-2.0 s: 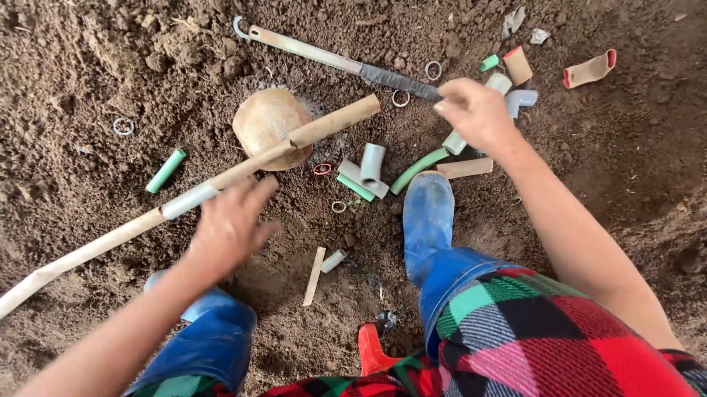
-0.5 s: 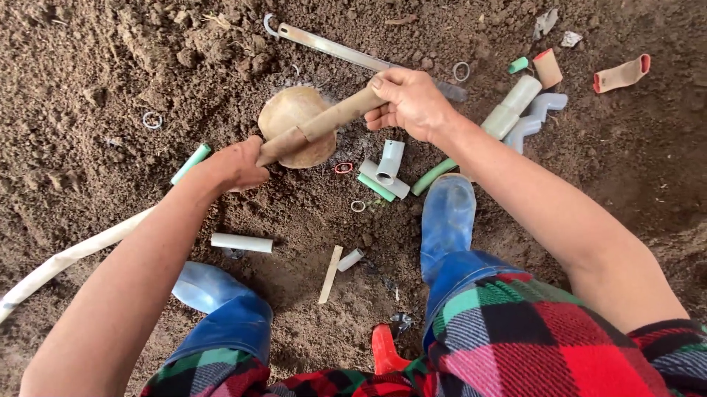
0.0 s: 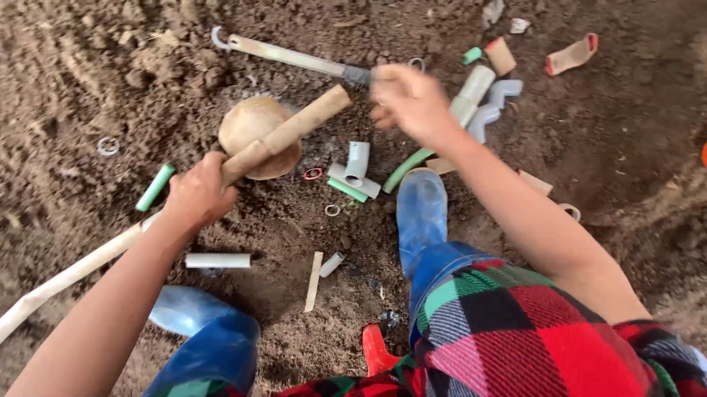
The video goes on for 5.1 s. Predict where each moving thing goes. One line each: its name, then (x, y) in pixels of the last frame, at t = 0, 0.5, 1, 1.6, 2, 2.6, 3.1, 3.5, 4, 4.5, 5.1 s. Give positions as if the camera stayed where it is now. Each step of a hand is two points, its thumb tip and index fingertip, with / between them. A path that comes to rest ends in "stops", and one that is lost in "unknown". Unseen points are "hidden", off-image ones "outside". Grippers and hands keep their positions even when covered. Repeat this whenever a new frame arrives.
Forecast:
pale green stepped pipe fitting: (468, 97) (454, 109) (441, 63) (382, 82) (376, 75) (432, 46) (447, 31) stops
blue-grey pipe elbow: (482, 118) (482, 118) (482, 118) (482, 118) (482, 118) (482, 118) (473, 120) (447, 75) (362, 76) (351, 74) (350, 70)
left hand: (222, 185)/(220, 170) (236, 184)/(218, 142) (286, 151)/(278, 119) (303, 149)/(287, 113) (294, 140)/(282, 112) (300, 137)/(289, 111) (301, 134)/(288, 113) (300, 133)/(284, 114) (300, 135)/(283, 115) (299, 135)/(282, 114) (297, 133)/(279, 120)
right hand: (376, 90)/(373, 71) (455, 84)/(484, 51) (471, 33)/(478, 17) (405, 56)/(406, 48) (400, 46)/(403, 35) (463, 21)/(463, 19) (493, 118)/(477, 102) (443, 97)/(458, 75) (367, 94)/(374, 74) (360, 91)/(358, 72) (361, 90)/(347, 53)

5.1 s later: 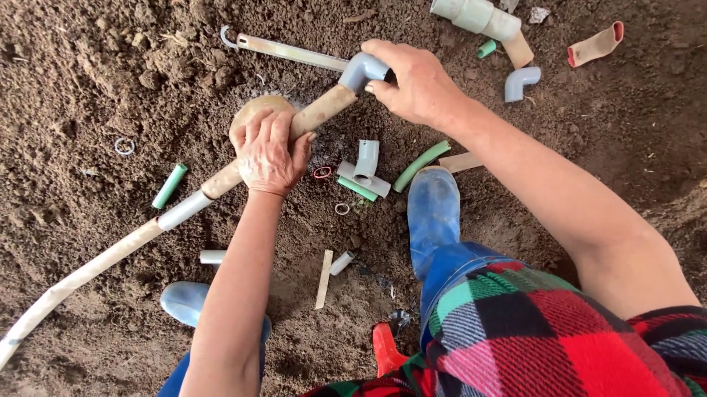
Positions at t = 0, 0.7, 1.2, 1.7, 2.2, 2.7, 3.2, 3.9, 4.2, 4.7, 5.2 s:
blue-grey pipe elbow: (362, 68) (372, 73) (375, 76) (373, 78) (362, 79) (354, 84) (343, 89) (354, 78) (356, 79) (350, 79) (347, 87)
left hand: (311, 130)/(293, 117) (312, 130)/(292, 118) (316, 130)/(301, 115) (353, 107)/(334, 89) (351, 106)/(334, 91) (302, 130)/(287, 123) (302, 129)/(283, 120) (309, 141)/(252, 106) (297, 148)/(260, 127) (284, 138)/(263, 123) (292, 142)/(261, 116)
right hand: (377, 85)/(362, 46) (380, 90)/(379, 54) (379, 92)/(381, 65) (380, 99)/(384, 60) (373, 100)/(369, 61) (359, 107)/(353, 65) (357, 100)/(350, 84) (343, 97)/(345, 77) (340, 112)/(343, 47) (333, 98)/(335, 61) (424, 76)/(422, 65)

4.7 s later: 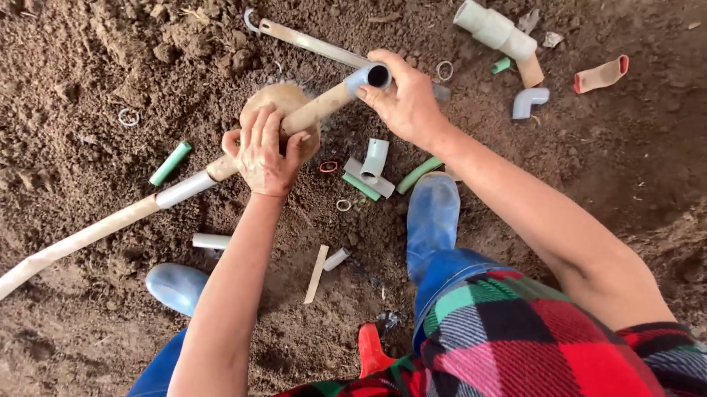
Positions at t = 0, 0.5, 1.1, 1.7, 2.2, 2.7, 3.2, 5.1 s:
hacksaw blade with black taped handle: (351, 60) (351, 60) (350, 58) (488, 65) (543, 63) (552, 72) (546, 75) hidden
blue-grey pipe elbow: (369, 77) (400, 74) stops
pale grey-green pipe elbow: (374, 159) (374, 159) (374, 159) (389, 155) (513, 137) stops
short wide grey pipe: (369, 179) (369, 179) (369, 179) (369, 179) (375, 167) (406, 177) (569, 104) (569, 104)
short green pipe: (361, 186) (361, 186) (361, 186) (361, 186) (361, 186) (361, 186) (394, 189) (383, 177)
slim whitish-grey pipe piece: (214, 241) (214, 241) (214, 241) (214, 241) (214, 241) (214, 241) (214, 241) (253, 184)
left hand: (303, 128)/(282, 109) (308, 133)/(280, 102) (305, 132)/(279, 106) (373, 172)/(365, 154) (409, 182)/(414, 168) (387, 188)/(379, 172) (398, 180)/(393, 170) (241, 177)/(234, 198)
right hand: (360, 93)/(368, 56) (449, 85)/(448, 74) (418, 98)/(411, 86) (486, 98)/(475, 97) (523, 85)/(517, 88) (523, 94)/(520, 96) (524, 93)/(520, 93) unknown

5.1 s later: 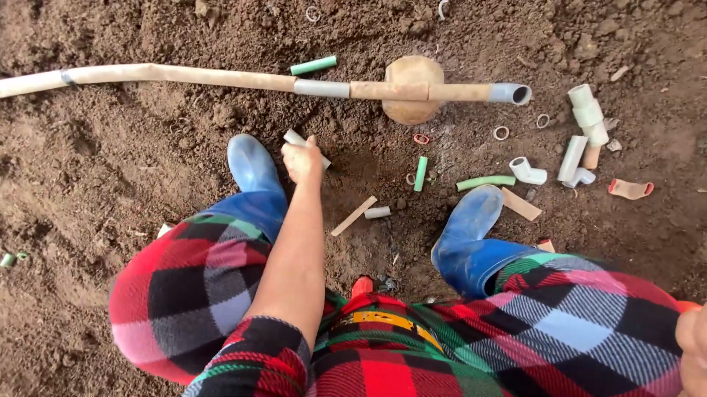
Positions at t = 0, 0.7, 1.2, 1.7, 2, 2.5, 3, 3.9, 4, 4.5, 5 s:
hacksaw blade with black taped handle: hidden outside outside outside outside outside outside (704, 207) outside outside outside
long bent beige pipe: (293, 85) (293, 85) (293, 85) (294, 113) (299, 138) (305, 129) stops
blue-grey pipe elbow: (510, 94) (510, 94) (510, 94) (497, 127) (478, 189) stops
slim whitish-grey pipe piece: (306, 149) (342, 102) (395, 91) (373, 111) (376, 146) (426, 100) (463, 105) (456, 131) (444, 133) (408, 168) (430, 203)
left hand: (312, 136)/(292, 148) (352, 115)/(334, 93) (400, 108)/(392, 92) (372, 131)/(361, 119) (382, 163)/(362, 149) (422, 93)/(439, 91) (453, 106)/(467, 72) (456, 116)/(472, 104) (440, 105)/(459, 100) (422, 172)/(401, 171) (447, 211)/(430, 200)

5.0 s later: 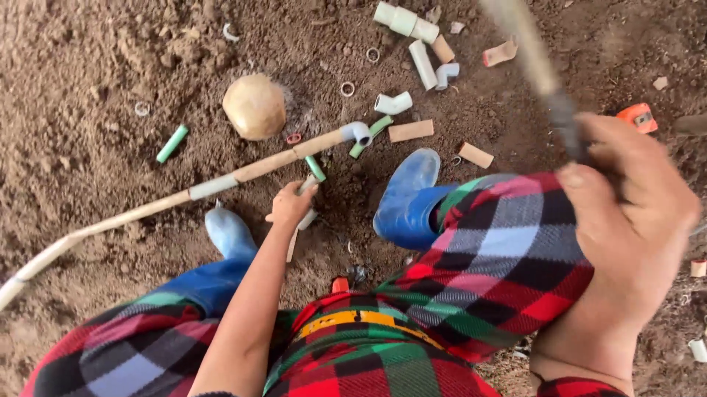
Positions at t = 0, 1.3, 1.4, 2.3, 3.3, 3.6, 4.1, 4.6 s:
hacksaw blade with black taped handle: (532, 55) hidden hidden (490, 186) (313, 254) (312, 245) (316, 257) (292, 258)
pale green stepped pipe fitting: (405, 22) (405, 22) (353, 68) (255, 158) (144, 195) (165, 186) (190, 159) (208, 167)
slim whitish-grey pipe piece: (307, 185) hidden hidden hidden (265, 258) stops
left hand: (314, 188)/(300, 185) (356, 82)/(365, 45) (336, 76)/(354, 45) (175, 228)/(246, 182) (115, 263)/(53, 195) (167, 249)/(93, 197) (199, 222)/(158, 166) (217, 194)/(187, 167)
right hand: (571, 177)/(588, 124) (563, 317)/(550, 324) (564, 323)/(555, 333) outside/(610, 371) (386, 351)/(391, 316) (388, 354)/(392, 313) (387, 353)/(392, 313) (364, 341)/(367, 304)

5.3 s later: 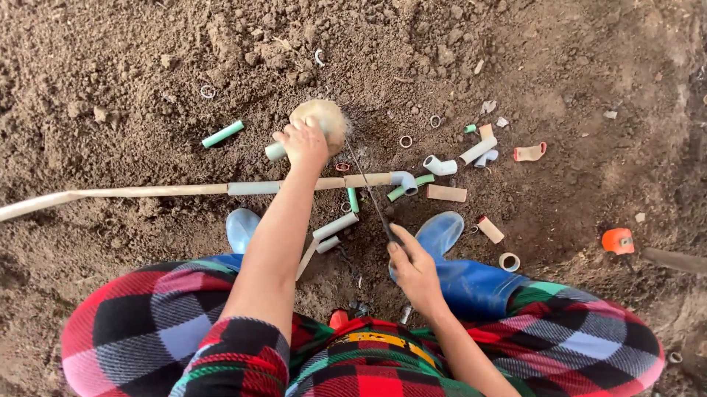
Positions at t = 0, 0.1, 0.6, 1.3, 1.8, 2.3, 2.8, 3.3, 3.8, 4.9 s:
hacksaw blade with black taped handle: (370, 190) (360, 178) (348, 172) (344, 159) (347, 161) (344, 157) (340, 141) (339, 136) (342, 141) (339, 131)
right hand: (395, 242)/(393, 228) (387, 227)/(384, 214) (369, 203)/(369, 194) (370, 205)/(371, 192) (376, 210)/(376, 197) (371, 201)/(370, 190) (364, 187)/(365, 176) (361, 179)/(360, 169) (364, 184)/(363, 174) (361, 177)/(360, 167)

